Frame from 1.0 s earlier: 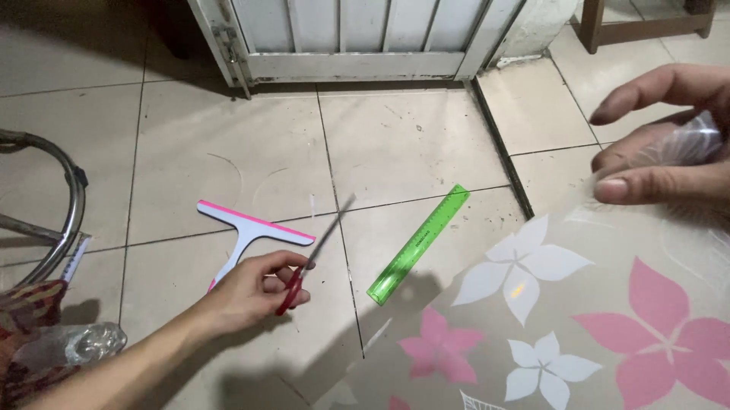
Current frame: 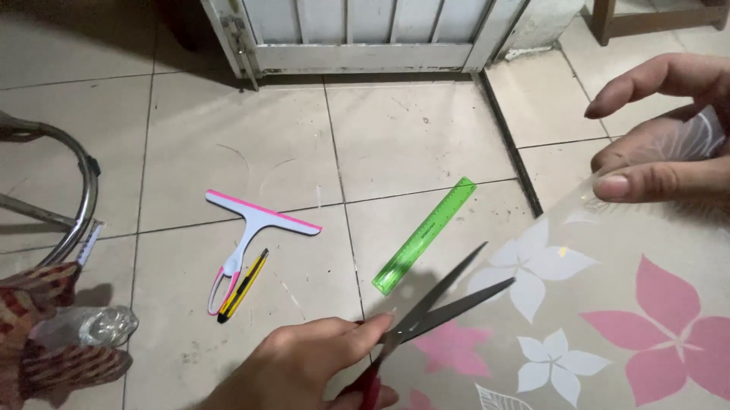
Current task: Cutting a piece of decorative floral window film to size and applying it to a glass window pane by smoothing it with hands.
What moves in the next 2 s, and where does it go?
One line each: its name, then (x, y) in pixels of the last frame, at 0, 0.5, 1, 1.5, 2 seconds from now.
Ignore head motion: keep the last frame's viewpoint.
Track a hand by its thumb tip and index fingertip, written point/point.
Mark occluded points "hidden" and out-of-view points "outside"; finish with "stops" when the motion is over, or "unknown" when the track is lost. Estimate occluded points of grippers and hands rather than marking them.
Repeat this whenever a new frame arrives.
red-handled scissors: (396, 336) (407, 333) (409, 314) (381, 229) (337, 199)
floral window film sheet: (593, 313) (581, 316) (590, 322) (516, 280) (513, 207)
left hand: (383, 391)/(392, 325) (398, 402)/(403, 326) (396, 386)/(403, 297) (395, 316)/(403, 255) (378, 267)/(373, 212)
right hand: (609, 194)/(606, 108) (596, 189)/(603, 103) (629, 174)/(633, 112) (685, 128)/(560, 139) (621, 191)/(621, 134)

